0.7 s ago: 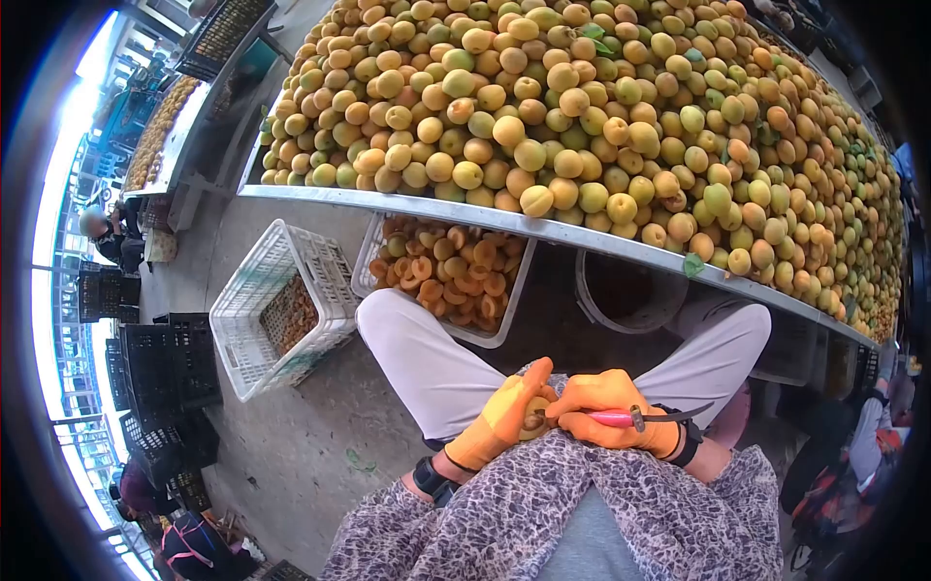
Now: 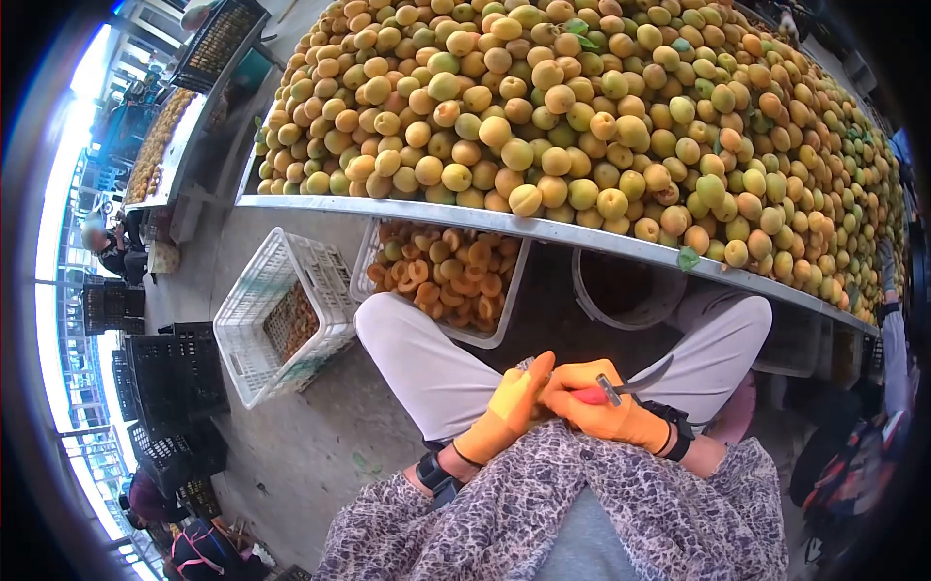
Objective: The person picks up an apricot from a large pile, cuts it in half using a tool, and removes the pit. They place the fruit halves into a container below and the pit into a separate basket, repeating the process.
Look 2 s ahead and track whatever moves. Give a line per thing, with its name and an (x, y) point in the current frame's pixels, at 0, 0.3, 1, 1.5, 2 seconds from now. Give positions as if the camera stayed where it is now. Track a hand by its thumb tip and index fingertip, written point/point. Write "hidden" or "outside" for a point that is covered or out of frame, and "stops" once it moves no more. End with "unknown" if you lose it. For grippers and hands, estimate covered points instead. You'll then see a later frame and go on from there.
red-handled cutting tool with curved blade: (599, 394) (589, 375) (594, 398) (607, 368) (609, 374)
left hand: (543, 354)/(553, 387) (538, 343)/(543, 374) (521, 337)/(544, 384) (523, 332)/(544, 374) (536, 361)/(539, 383)
right hand: (554, 402)/(553, 405) (544, 376)/(551, 386) (548, 401)/(544, 403) (561, 369)/(554, 381) (565, 375)/(555, 387)

